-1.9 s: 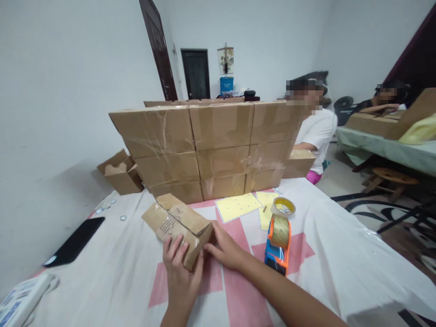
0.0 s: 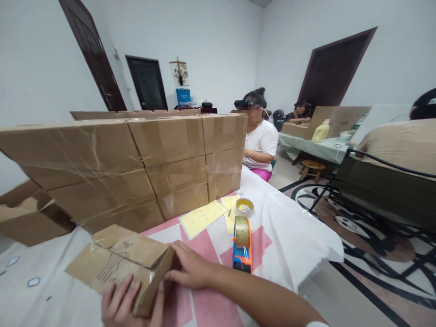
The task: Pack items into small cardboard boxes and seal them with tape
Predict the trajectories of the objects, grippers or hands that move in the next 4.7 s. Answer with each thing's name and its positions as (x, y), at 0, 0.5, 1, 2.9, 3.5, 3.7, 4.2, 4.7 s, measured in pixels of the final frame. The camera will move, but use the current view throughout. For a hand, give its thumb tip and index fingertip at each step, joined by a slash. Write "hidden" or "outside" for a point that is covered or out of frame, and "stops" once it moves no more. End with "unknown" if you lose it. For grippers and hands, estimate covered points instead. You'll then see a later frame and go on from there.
small printed cardboard box: (123, 266) (121, 266) (123, 264) (255, 172) stops
small cardboard box with notched flaps: (31, 216) (31, 216) (31, 216) (31, 216) (35, 204) (36, 201) (33, 203) (12, 203)
green and white drink carton: hidden hidden hidden hidden hidden hidden (79, 204) (90, 223)
right hand: (163, 284)/(161, 251) (163, 284)/(162, 253) (163, 283)/(162, 254) (274, 215)/(276, 224) (30, 231)/(49, 220) (51, 215)/(71, 208) (52, 212)/(65, 207) unknown

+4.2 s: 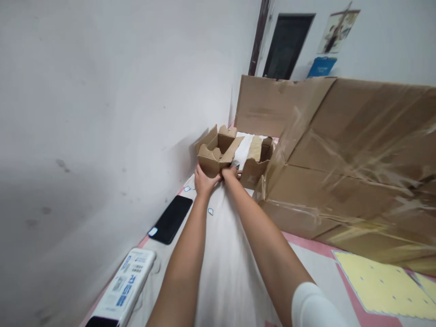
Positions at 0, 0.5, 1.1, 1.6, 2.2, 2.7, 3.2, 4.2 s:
small cardboard box with notched flaps: (217, 153) (215, 150) (221, 184) outside outside outside hidden hidden
green and white drink carton: (234, 166) (259, 201) outside hidden outside outside outside hidden
left hand: (219, 175)/(198, 163) (216, 173)/(196, 159) (203, 260)/(183, 216) outside outside outside outside unknown

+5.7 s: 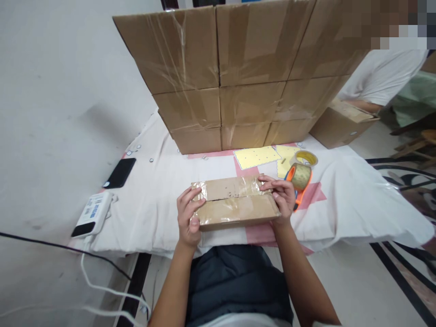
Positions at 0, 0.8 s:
right hand: (274, 192)/(274, 186) (275, 197)/(271, 194)

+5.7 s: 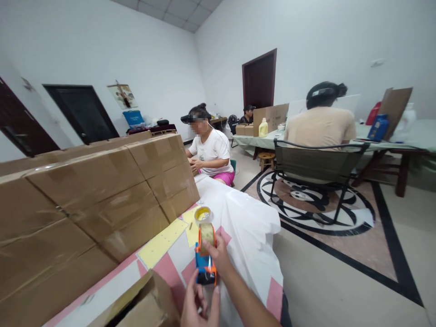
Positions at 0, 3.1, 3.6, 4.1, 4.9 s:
orange and blue tape dispenser: (206, 254) (213, 294) (256, 258) (219, 248) (216, 243)
strip of clear tape: hidden hidden hidden (203, 229) outside
right hand: (203, 239)/(201, 240) (227, 256)/(219, 261) (273, 239)/(258, 243) (212, 232)/(217, 227) outside

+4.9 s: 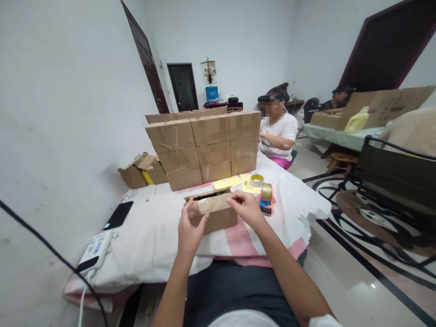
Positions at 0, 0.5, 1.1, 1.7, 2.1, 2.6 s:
strip of clear tape: (213, 203) (203, 198) (206, 201) stops
left hand: (209, 213)/(198, 200) (205, 219)/(201, 199) (216, 220)/(212, 206) (220, 231)/(218, 221) (222, 234)/(223, 232) (221, 234)/(222, 231)
right hand: (226, 200)/(228, 205) (208, 194)/(211, 198) (211, 192)/(218, 187) (228, 183)/(228, 186) (262, 169)/(258, 171) unknown

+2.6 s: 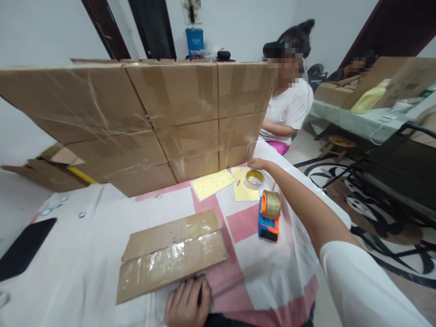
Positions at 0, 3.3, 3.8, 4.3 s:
small cardboard box with notched flaps: (173, 254) (161, 254) (164, 248) (316, 271)
strip of clear tape: (173, 246) hidden hidden (334, 265)

